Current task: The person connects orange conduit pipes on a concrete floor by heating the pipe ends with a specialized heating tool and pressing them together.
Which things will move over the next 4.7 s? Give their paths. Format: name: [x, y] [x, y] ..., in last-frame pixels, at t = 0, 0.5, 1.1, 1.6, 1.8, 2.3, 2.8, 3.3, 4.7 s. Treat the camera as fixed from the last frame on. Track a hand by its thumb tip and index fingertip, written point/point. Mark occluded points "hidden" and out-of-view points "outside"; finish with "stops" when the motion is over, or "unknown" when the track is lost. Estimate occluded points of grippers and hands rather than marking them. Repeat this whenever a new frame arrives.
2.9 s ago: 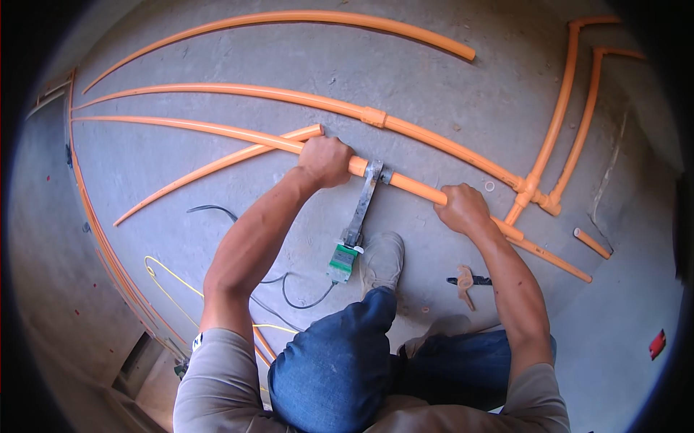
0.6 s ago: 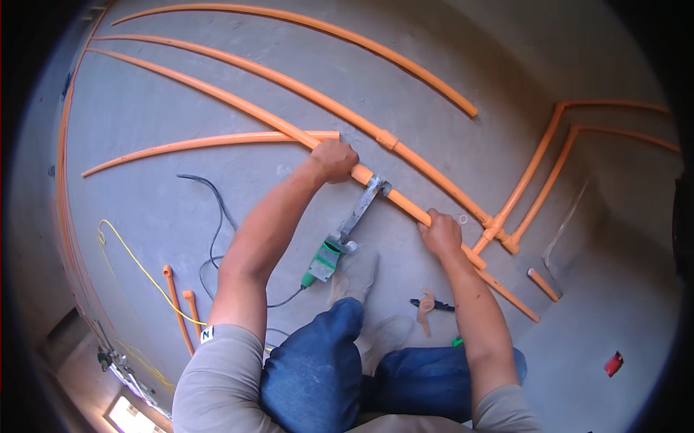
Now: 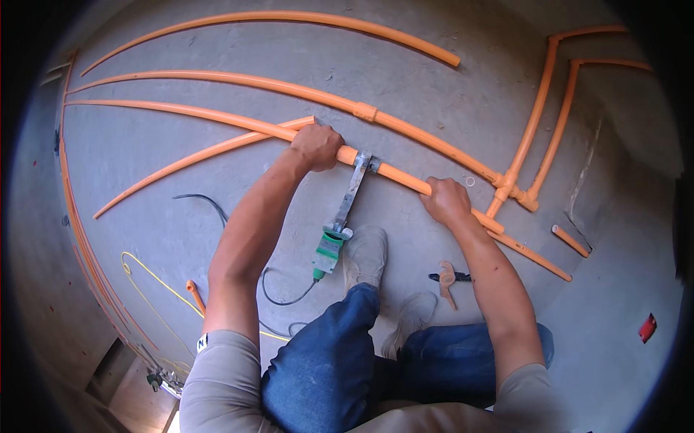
long orange pipe with coupling: [217, 116] [217, 115] [217, 115] [214, 115] [215, 115] [214, 117] [199, 121] stops
short orange pipe: [445, 198] [444, 198] [443, 201] [443, 200] [443, 201] [441, 200] [444, 197] [447, 191] [476, 177]
left hand: [328, 152]/[333, 150] [328, 153]/[332, 150] [330, 155]/[334, 152] [330, 156]/[333, 153] [331, 156]/[334, 153] [327, 155]/[333, 151] [299, 266]/[298, 243] [341, 248]/[336, 244] [344, 246]/[338, 245]
right hand: [423, 194]/[431, 189] [421, 194]/[430, 188] [418, 194]/[427, 190] [418, 196]/[424, 193] [419, 197]/[424, 194] [419, 192]/[428, 190] [418, 190]/[427, 187] [418, 185]/[430, 183] [449, 178]/[457, 176]

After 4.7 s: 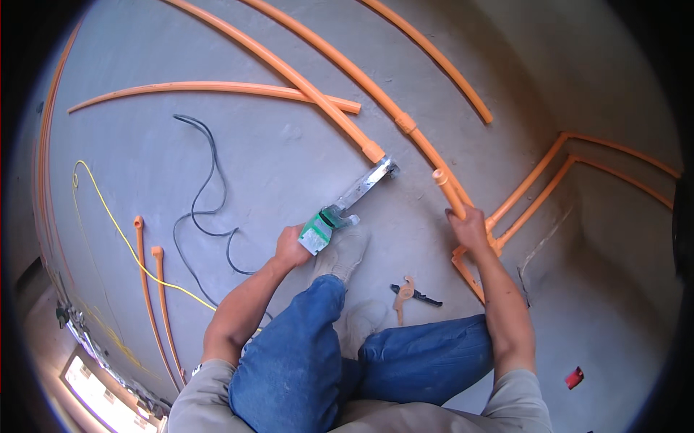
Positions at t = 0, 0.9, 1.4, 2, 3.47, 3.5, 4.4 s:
green pipe heating tool: [336, 211] [333, 219] [330, 218] [325, 217] [139, 189] [145, 184] [162, 153]
long orange pipe with coupling: [266, 54] [270, 63] [270, 61] [269, 57] [252, 48] stops
short orange pipe: [462, 213] [373, 122] [376, 120] [374, 119] [427, 179] [436, 181] [426, 219]
left hand: [319, 235]/[312, 233] [316, 241]/[311, 236] [309, 238]/[303, 236] [303, 238]/[299, 235] [169, 187]/[173, 199] [173, 184]/[176, 197] [196, 185]/[177, 175]
right hand: [440, 207]/[445, 207] [346, 132]/[356, 122] [347, 133]/[358, 121] [348, 131]/[358, 117] [402, 178]/[409, 178] [408, 182]/[416, 182] [407, 208]/[415, 208]

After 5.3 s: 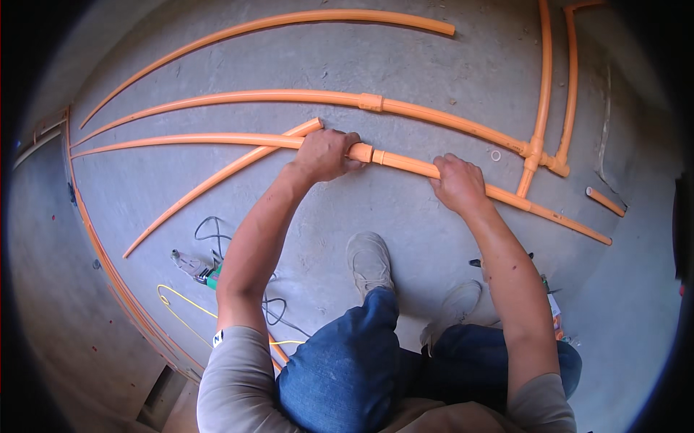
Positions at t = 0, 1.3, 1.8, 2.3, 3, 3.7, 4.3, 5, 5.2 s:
short orange pipe: [457, 179] [454, 181] [450, 181] [449, 181] [446, 181] [447, 182] [439, 179] [446, 180] [446, 180]
left hand: [358, 159]/[352, 146] [358, 162]/[348, 154] [354, 162]/[348, 158] stops
right hand: [433, 175]/[440, 169] [426, 179]/[434, 175] [424, 177]/[431, 173] [421, 177]/[429, 173] [420, 177]/[428, 172] [425, 177]/[427, 173] [402, 178]/[419, 171] [403, 178]/[425, 172] [403, 179]/[424, 172]

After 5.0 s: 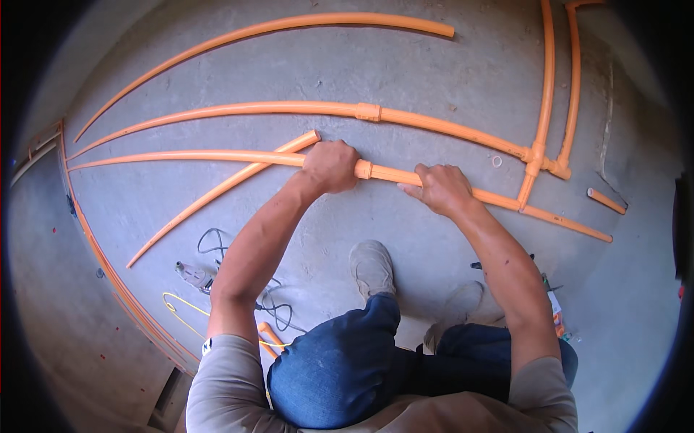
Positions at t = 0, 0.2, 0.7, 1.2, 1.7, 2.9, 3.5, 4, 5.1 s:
left hand: [351, 172]/[345, 169] [352, 172]/[345, 169] [351, 172]/[344, 169] [348, 172]/[344, 169] [328, 171]/[326, 152] [341, 170]/[344, 150] [339, 173]/[342, 152] [346, 178]/[342, 156] [349, 170]/[343, 162]

